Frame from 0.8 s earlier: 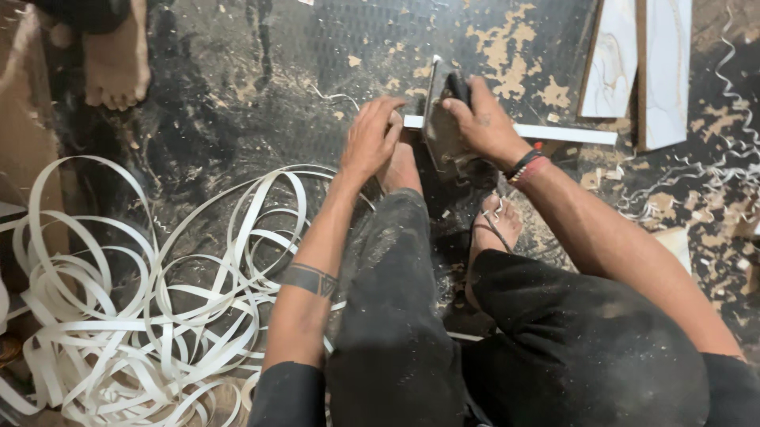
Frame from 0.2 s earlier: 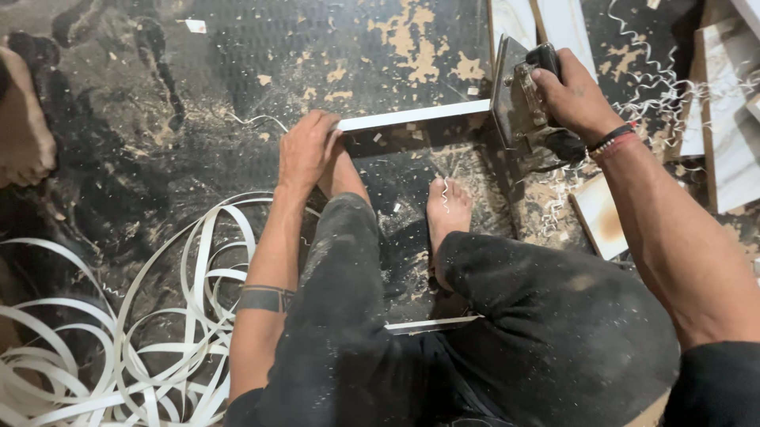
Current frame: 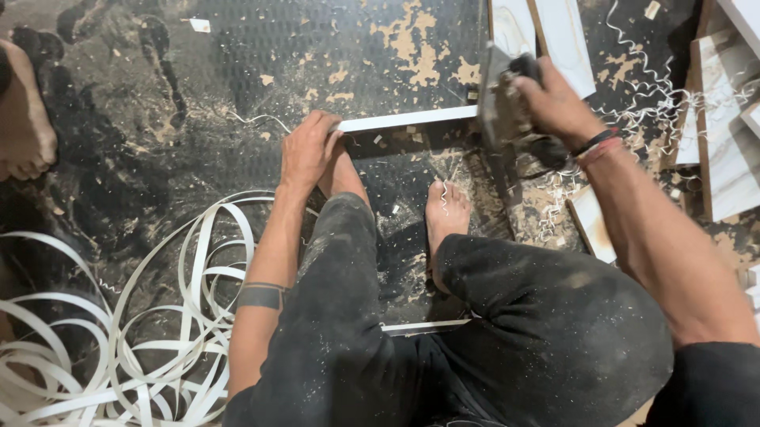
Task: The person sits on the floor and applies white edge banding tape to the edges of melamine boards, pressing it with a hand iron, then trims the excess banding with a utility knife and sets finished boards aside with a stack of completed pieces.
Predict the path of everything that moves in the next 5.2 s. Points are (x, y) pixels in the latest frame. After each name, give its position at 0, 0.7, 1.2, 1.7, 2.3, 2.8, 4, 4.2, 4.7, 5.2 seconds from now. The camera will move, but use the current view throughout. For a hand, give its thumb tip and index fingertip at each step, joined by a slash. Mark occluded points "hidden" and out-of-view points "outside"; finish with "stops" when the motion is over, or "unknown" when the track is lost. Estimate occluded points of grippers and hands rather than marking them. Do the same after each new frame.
black-handled clothes iron: (508, 104) (459, 116) (587, 189) (627, 203) stops
narrow white marble-patterned board: (416, 119) (416, 121) (412, 116) (436, 118) (429, 123) (418, 128) (416, 132) (426, 133) (416, 132) (426, 131)
small flat metal trimming blade: hidden hidden hidden hidden hidden hidden hidden hidden (497, 92) (531, 139)
left hand: (343, 130)/(341, 118) (333, 134)/(330, 121) (327, 130)/(322, 118) (363, 133)/(361, 112) (371, 132)/(369, 114) (390, 134)/(385, 100) (362, 105)/(350, 108) (356, 107)/(348, 112) (345, 100)/(339, 115) (349, 94)/(341, 107)
right hand: (512, 78)/(515, 69) (451, 85)/(461, 71) (589, 161)/(591, 168) (504, 137)/(518, 106) (447, 128)/(456, 115) (427, 110)/(446, 112) (386, 110)/(399, 116) (370, 107)/(395, 122) (501, 69)/(498, 95) (549, 94)/(538, 107)

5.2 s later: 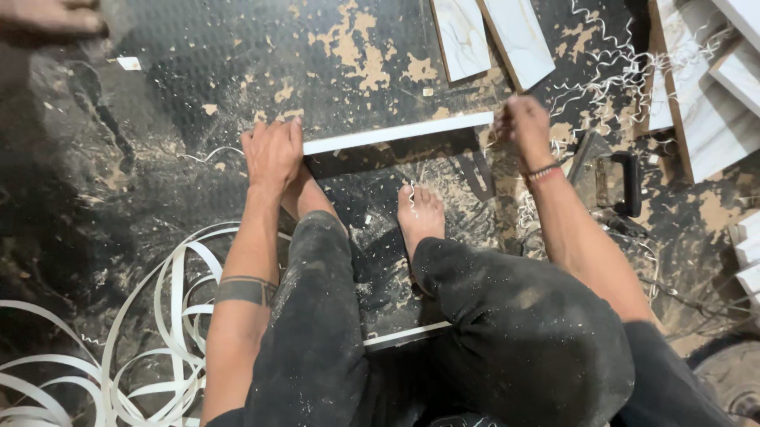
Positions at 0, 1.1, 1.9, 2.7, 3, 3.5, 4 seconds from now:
narrow white marble-patterned board: (389, 134) (388, 133) (366, 118) (328, 160) (340, 163) (354, 175) (352, 175)
small flat metal trimming blade: (496, 128) (483, 142) hidden (464, 140) (465, 140) (489, 147) (489, 147)
left hand: (302, 110)/(298, 122) (301, 114)/(301, 116) (369, 144)/(328, 69) (247, 180)/(209, 140) (264, 185)/(238, 150) (277, 187)/(259, 155) (274, 183)/(256, 153)
right hand: (509, 78)/(501, 92) (476, 125)/(476, 135) (432, 119)/(429, 85) (461, 157)/(480, 143) (455, 149)/(474, 132) outside (486, 385)/(460, 386)

